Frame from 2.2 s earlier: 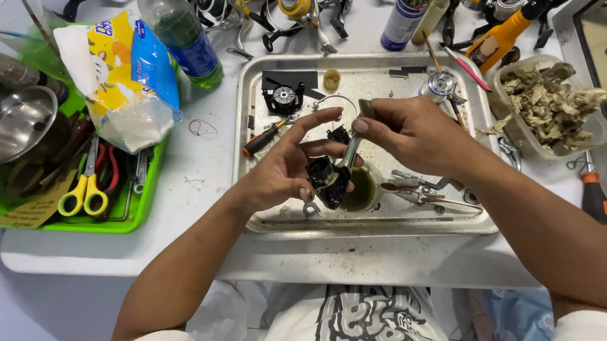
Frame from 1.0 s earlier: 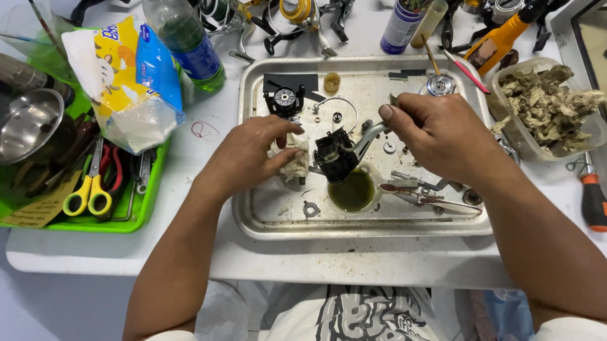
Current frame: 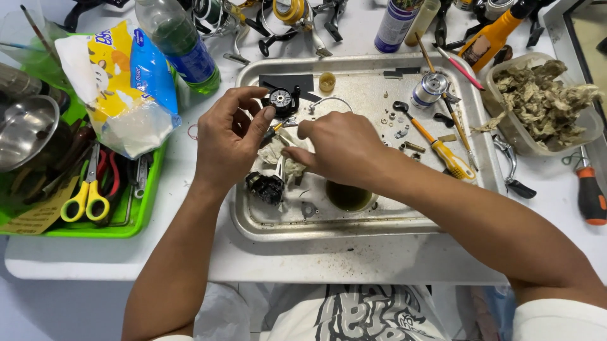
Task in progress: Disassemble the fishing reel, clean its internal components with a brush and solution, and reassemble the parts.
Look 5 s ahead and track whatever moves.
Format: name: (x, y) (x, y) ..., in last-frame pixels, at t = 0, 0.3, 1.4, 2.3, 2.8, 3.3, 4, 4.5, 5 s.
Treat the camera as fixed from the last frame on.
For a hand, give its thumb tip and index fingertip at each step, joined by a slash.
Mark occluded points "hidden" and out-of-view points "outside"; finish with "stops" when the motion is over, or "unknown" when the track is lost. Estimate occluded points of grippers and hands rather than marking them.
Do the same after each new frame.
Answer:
left hand: (271, 106)/(265, 93) (285, 117)/(276, 98) (287, 159)/(277, 173) (290, 145)/(281, 146) (282, 148)/(285, 136) (287, 144)/(285, 128) (289, 156)/(297, 147) (299, 150)/(298, 137) (352, 145)/(354, 124)
right hand: (292, 151)/(306, 139) (422, 110)/(426, 109) (423, 133)/(425, 122) (427, 131)/(435, 129) (432, 130)/(437, 124) (425, 132)/(423, 113) (431, 128)/(423, 112) (424, 130)/(427, 113) (419, 141)/(420, 128)

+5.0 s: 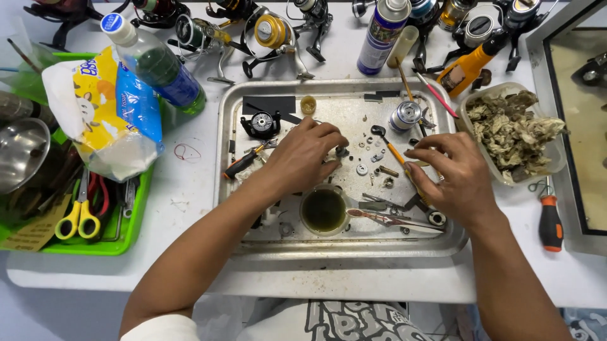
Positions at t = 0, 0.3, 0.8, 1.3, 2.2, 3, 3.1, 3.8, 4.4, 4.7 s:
left hand: (342, 164)/(346, 143) (363, 165)/(369, 148) (345, 172)/(353, 142) (269, 160)/(272, 144) (264, 165)/(267, 142) (265, 164)/(267, 145) (265, 164)/(267, 144) (265, 166)/(267, 147) (274, 168)/(277, 153) (324, 227)/(331, 207)
right hand: (409, 165)/(410, 152) (404, 181)/(401, 170) (410, 188)/(405, 177) (556, 137)/(574, 126) (570, 121)/(570, 76) (487, 147)/(480, 120) (483, 143)/(481, 126) (559, 102)/(563, 104) (553, 107)/(564, 95) (550, 99)/(556, 95)

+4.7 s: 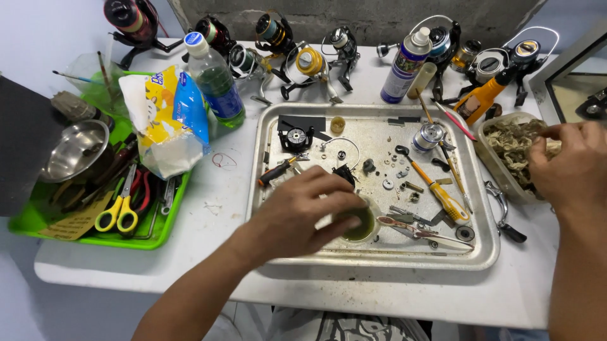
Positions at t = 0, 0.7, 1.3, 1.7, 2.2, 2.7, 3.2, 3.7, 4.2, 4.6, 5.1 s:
red and white toothbrush: (422, 233) (422, 233) (422, 233) (421, 222) (407, 200) (385, 203) (380, 211) stops
small gray metal reel part: (369, 166) (371, 163) (373, 160) (374, 161) (353, 194) (348, 206) stops
left hand: (357, 222)/(363, 205) (401, 187)/(394, 173) (376, 163)/(369, 150) (373, 164)/(363, 158) (355, 208)/(359, 184) (347, 215)/(340, 199) (349, 212)/(341, 204) (353, 213)/(342, 202) (355, 209)/(345, 195) (351, 209)/(345, 198) (355, 208)/(343, 201)
right hand: (541, 138)/(545, 136) (517, 132)/(522, 135) (430, 218)/(435, 206) (421, 239)/(423, 225) (423, 220)/(417, 206) (411, 221)/(395, 209) (409, 238)/(388, 224) (414, 239)/(391, 223) (410, 235)/(385, 217) (403, 237)/(385, 215) (413, 240)/(388, 221)

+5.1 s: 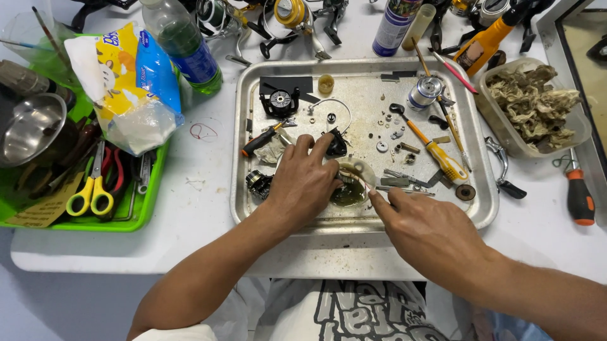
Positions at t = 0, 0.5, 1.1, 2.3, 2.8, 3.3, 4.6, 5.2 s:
left hand: (342, 183)/(329, 176) (345, 182)/(327, 177) (347, 182)/(325, 178) (340, 185)/(326, 181) (338, 186)/(329, 177) (340, 183)/(323, 184) (335, 179)/(321, 187) (337, 190)/(324, 191)
right hand: (405, 215)/(377, 196) (403, 211)/(379, 191) (399, 214)/(376, 189) (403, 213)/(380, 189) (400, 215)/(379, 193) (403, 212)/(380, 192) (389, 221)/(377, 194) (395, 216)/(380, 194)

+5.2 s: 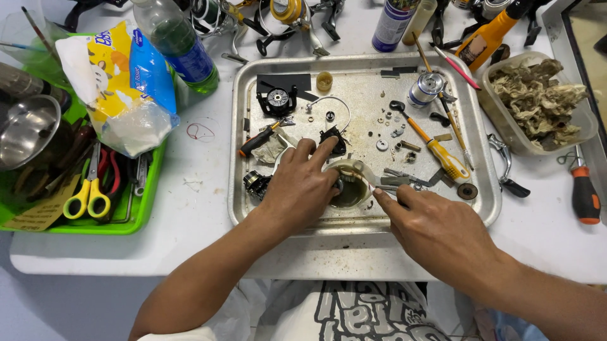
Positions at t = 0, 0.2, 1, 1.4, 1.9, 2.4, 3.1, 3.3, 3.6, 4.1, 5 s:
red and white toothbrush: (373, 189) (373, 190) (372, 192) (375, 194) (372, 188) (386, 184) (373, 192) (372, 190) (379, 182) (379, 186) (386, 187)
small gray metal reel part: (339, 185) (338, 184) (339, 181) (338, 180) (341, 181) (345, 179) (340, 184) (341, 182) (343, 179) (348, 179) (349, 178)
left hand: (336, 190)/(323, 190) (338, 189)/(322, 187) (339, 185)/(332, 170) (338, 185)/(328, 170) (341, 186)/(334, 173) (340, 190)/(344, 171) (341, 184)/(337, 174) (340, 187)/(338, 175) (337, 184)/(337, 177) (339, 194)/(343, 186) (345, 187)/(339, 180)
right hand: (395, 216)/(380, 194) (394, 220)/(380, 197) (397, 225)/(379, 196) (400, 227)/(381, 200) (393, 218)/(376, 189) (413, 218)/(393, 190) (412, 224)/(382, 196) (401, 217)/(379, 196) (402, 212)/(387, 189) (409, 215)/(387, 189) (410, 221)/(393, 191)

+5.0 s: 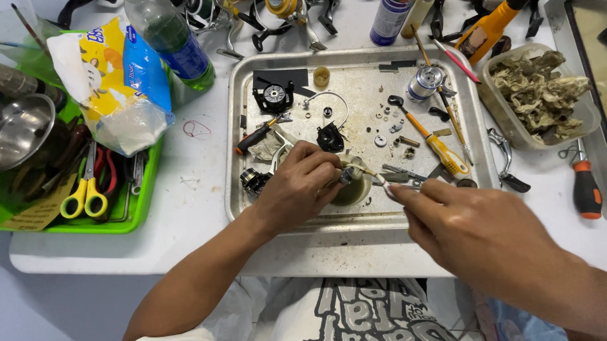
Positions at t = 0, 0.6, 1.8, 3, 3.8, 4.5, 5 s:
red and white toothbrush: (385, 184) (383, 184) (372, 194) (368, 191) (367, 187) (378, 186) (373, 184)
small gray metal reel part: (348, 174) (345, 175) (340, 187) (334, 180) stops
left hand: (344, 184)/(338, 177) (335, 176)/(347, 164) (346, 182)/(340, 176) (330, 182)/(335, 175) (333, 184)/(333, 183) (332, 183)/(335, 182) (338, 178)/(332, 180)
right hand: (409, 218)/(393, 188) (404, 214)/(389, 189) (399, 219)/(382, 202) (397, 224)/(380, 195) (397, 216)/(376, 190) (410, 214)/(387, 187) (395, 208)/(379, 186)

